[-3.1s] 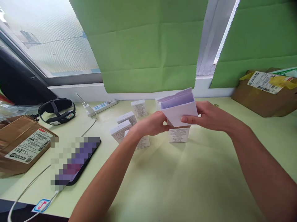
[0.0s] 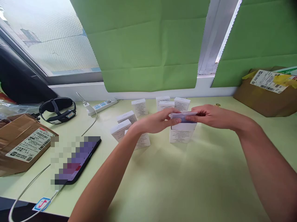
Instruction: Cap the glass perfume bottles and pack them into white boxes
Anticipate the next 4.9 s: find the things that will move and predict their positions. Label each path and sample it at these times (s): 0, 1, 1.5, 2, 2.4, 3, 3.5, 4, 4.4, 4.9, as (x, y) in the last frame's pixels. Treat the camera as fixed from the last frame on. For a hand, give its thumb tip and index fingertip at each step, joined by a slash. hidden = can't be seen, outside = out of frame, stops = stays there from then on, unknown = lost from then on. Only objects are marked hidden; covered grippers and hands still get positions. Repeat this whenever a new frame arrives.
white printed perfume box: (181, 135) (187, 146) (184, 133) stops
glass perfume bottle with gold cap: (217, 107) (217, 107) (217, 107) (212, 114) (215, 108) (187, 117) (185, 119) (183, 117) (184, 119) (182, 120)
left hand: (181, 119)/(183, 115) (184, 130)/(185, 127) (178, 123)/(187, 116) (179, 128)/(188, 126) (180, 123)/(186, 121) (182, 127)/(179, 125) (181, 130)/(183, 123) (180, 128)/(182, 120) (187, 126)/(184, 120) (184, 127)/(181, 121)
right hand: (186, 119)/(193, 127) (181, 131)/(188, 133) (182, 121)/(184, 115) (215, 111)/(218, 109) (215, 107)/(218, 107) (194, 115)/(189, 111) (189, 118)/(188, 117) (189, 116)/(187, 115) (188, 121)/(188, 120) (184, 119)/(178, 113)

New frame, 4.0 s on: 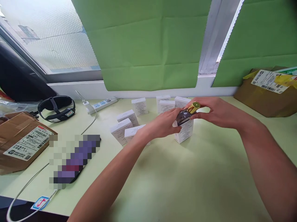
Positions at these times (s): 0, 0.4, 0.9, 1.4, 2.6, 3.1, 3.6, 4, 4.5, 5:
glass perfume bottle with gold cap: (186, 116) (185, 118) (184, 119) (184, 119) (181, 118) (183, 120) (181, 120) (181, 123) stops
left hand: (181, 128)/(183, 120) (188, 126)/(185, 119) (185, 126)/(182, 120) (185, 126)/(181, 121) (184, 118)/(181, 121) (187, 119)/(183, 122) (187, 118)/(182, 119) (186, 117)/(185, 120) (185, 119)/(188, 117) (179, 119)/(180, 115)
right hand: (189, 115)/(188, 114) (189, 120)/(189, 120) (185, 118)/(179, 113) (183, 117)/(184, 116) (189, 122)/(184, 118) (189, 123)/(181, 118) (184, 119)/(180, 118) (183, 121)/(180, 121) (184, 123)/(180, 121) (185, 124)/(181, 120)

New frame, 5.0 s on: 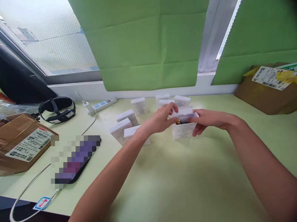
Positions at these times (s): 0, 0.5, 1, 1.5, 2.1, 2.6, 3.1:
left hand: (178, 118)/(179, 114) (178, 129)/(179, 125) (177, 129)/(186, 120) (183, 118)/(189, 117) (182, 119)/(188, 116) (184, 118)/(183, 114) (183, 119)/(183, 116)
right hand: (184, 123)/(180, 119) (196, 115)/(185, 115) (194, 116)/(183, 118) (195, 116)/(186, 121) (192, 121)/(183, 120) (191, 115)/(184, 120) (191, 113)/(184, 120)

